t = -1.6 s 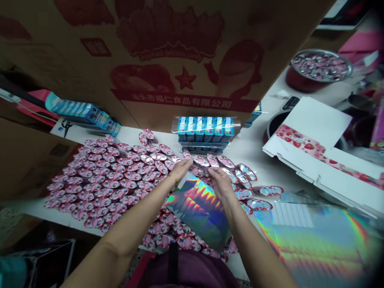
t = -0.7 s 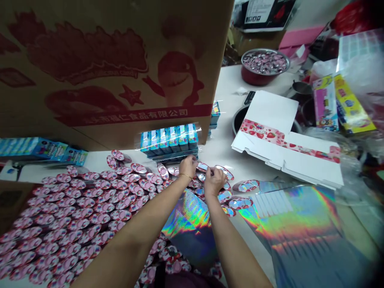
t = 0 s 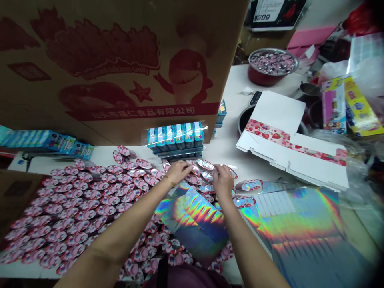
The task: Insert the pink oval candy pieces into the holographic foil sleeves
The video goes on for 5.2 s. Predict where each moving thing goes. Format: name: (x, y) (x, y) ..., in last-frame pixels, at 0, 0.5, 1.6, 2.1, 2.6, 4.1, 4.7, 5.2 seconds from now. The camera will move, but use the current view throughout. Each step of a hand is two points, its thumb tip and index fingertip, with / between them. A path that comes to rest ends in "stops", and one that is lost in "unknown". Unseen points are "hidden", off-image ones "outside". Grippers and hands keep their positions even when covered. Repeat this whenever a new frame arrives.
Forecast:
holographic foil sticker sheet: (194, 222) (197, 220) (194, 213) (193, 212) (193, 212) (193, 212) (199, 218) (201, 218)
holographic sticker strip: hidden hidden (184, 188) (192, 171) (193, 166) stops
left hand: (194, 168)/(193, 167) (183, 182)/(178, 187) (174, 179)/(174, 179) (189, 166)/(188, 171) (188, 163)/(189, 164) (176, 189)/(173, 187) (176, 191)/(173, 192) (180, 191)/(176, 194)
right hand: (216, 170)/(212, 166) (184, 190)/(181, 181) (189, 189)/(187, 192) (197, 175)/(196, 177) (199, 171)/(198, 173) (193, 166)/(188, 161) (183, 200)/(178, 195) (185, 202)/(179, 196)

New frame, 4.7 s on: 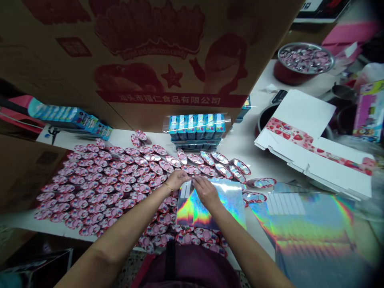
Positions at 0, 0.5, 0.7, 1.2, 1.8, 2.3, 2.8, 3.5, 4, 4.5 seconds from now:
holographic foil sticker sheet: (211, 205) (213, 206) (210, 207) (209, 212) (208, 213) (204, 214) (206, 210) (206, 210) (205, 214) (208, 208)
holographic sticker strip: hidden hidden hidden hidden hidden (205, 185) (208, 171) stops
left hand: (191, 178)/(187, 179) (194, 178)/(189, 181) (191, 179)/(188, 181) (192, 181)/(189, 182) (192, 180)/(188, 182) (196, 178)/(198, 189) (203, 167)/(202, 172) (197, 171)/(196, 168) (195, 182)/(194, 176) (192, 167)/(195, 172)
right hand: (196, 187)/(191, 182) (199, 189)/(193, 183) (201, 186)/(198, 186) (199, 191)/(195, 188) (199, 191)/(195, 189) (214, 184)/(213, 184) (216, 175)/(215, 176) (216, 176)/(213, 173) (203, 190)/(199, 186) (209, 167)/(208, 167)

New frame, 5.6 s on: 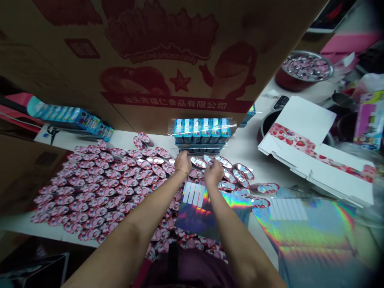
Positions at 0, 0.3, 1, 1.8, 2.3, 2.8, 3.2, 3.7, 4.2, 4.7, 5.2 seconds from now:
holographic foil sticker sheet: (210, 211) (212, 212) (206, 217) (206, 217) (206, 217) (205, 222) (203, 228) (205, 226) (205, 226) (205, 226) (205, 234)
holographic sticker strip: hidden hidden (197, 179) (194, 172) stops
holographic sticker strip: hidden hidden hidden hidden hidden hidden (205, 202) (205, 185) (203, 181) stops
left hand: (190, 158)/(191, 156) (199, 187)/(197, 183) (188, 178)/(192, 183) (188, 171)/(188, 169) (187, 170)/(185, 163) (198, 196)/(195, 195) (198, 196)/(197, 195) (201, 188)/(199, 192) (198, 181)/(196, 184) (202, 191)/(199, 186) (202, 204)/(198, 204)
right hand: (210, 164)/(211, 161) (209, 186)/(206, 181) (206, 181)/(206, 184) (203, 172)/(202, 175) (204, 173)/(205, 172) (209, 201)/(202, 193) (213, 200)/(211, 200) (215, 186)/(214, 185) (212, 183)/(211, 184) (214, 184)/(213, 183) (211, 214)/(207, 209)

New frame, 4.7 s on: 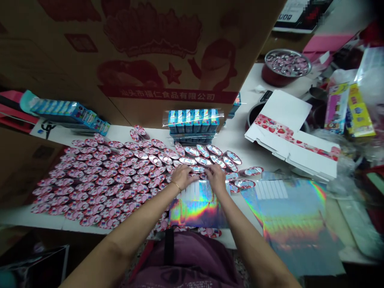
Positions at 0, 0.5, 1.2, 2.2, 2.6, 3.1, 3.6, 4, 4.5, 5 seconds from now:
holographic foil sticker sheet: (199, 205) (198, 211) (187, 223) (181, 216) (181, 216) (181, 216) (179, 218) stops
holographic sticker strip: hidden hidden hidden hidden hidden hidden hidden (195, 194) (201, 184) (201, 184)
left hand: (195, 176)/(192, 172) (195, 187)/(191, 188) (189, 195)/(186, 197) (207, 180)/(205, 182) (204, 174)/(202, 175) (199, 180)/(196, 177) (185, 192)/(183, 194) (184, 190)/(184, 189) (195, 183)/(193, 187) (194, 185)/(194, 188)
right hand: (206, 169)/(205, 168) (203, 194)/(200, 190) (196, 203)/(192, 196) (218, 186)/(217, 187) (220, 178)/(218, 179) (218, 181)/(215, 179) (190, 202)/(186, 197) (203, 194)/(201, 196) (209, 186)/(209, 187) (210, 184)/(209, 186)

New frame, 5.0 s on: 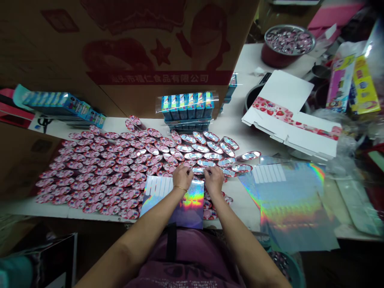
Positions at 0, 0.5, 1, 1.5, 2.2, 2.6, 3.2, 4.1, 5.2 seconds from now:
holographic foil sticker sheet: (173, 202) (175, 202) (173, 203) (169, 202) (171, 200) (171, 200) (164, 202) (152, 197) (152, 197)
holographic sticker strip: hidden hidden hidden (186, 172) (186, 168) (186, 165) stops
left hand: (191, 171)/(191, 174) (187, 176)/(183, 174) (180, 183)/(178, 184) (177, 173)/(181, 174) (180, 168)/(181, 165) (179, 165)/(179, 162) (175, 180)/(175, 182) (189, 179)/(187, 181) (185, 173)/(184, 173)
right hand: (206, 170)/(206, 172) (209, 176)/(203, 170) (189, 189)/(183, 183) (193, 174)/(192, 177) (193, 163)/(194, 166) (193, 161)/(194, 162) (185, 185)/(181, 179) (198, 184)/(199, 185) (198, 181)/(198, 181)

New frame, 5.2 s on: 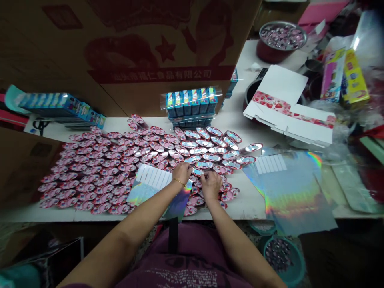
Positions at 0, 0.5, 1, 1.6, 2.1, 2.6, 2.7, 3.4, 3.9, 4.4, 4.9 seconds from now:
holographic foil sticker sheet: (160, 192) (159, 195) (160, 198) (173, 207) (173, 199) (166, 190) (168, 192) (170, 191) (170, 191) (170, 191) (169, 194)
holographic sticker strip: hidden hidden hidden hidden hidden (200, 174) (204, 173) (227, 177) (228, 171) (228, 170) (225, 171)
left hand: (191, 168)/(190, 168) (178, 180)/(176, 179) (178, 179)/(175, 181) (187, 184)/(183, 187) (189, 181)/(186, 183) (180, 168)/(180, 168) (189, 167)/(191, 168) (218, 171)/(217, 175) (221, 167)/(219, 169) (219, 165)/(217, 162) (192, 177)/(189, 176)
right hand: (205, 174)/(205, 175) (193, 184)/(189, 178) (186, 191)/(182, 184) (198, 194)/(192, 188) (198, 185)/(192, 182) (206, 177)/(205, 179) (211, 175)/(210, 177) (235, 178)/(233, 177) (235, 172)/(234, 170) (233, 170)/(233, 169) (209, 178)/(205, 172)

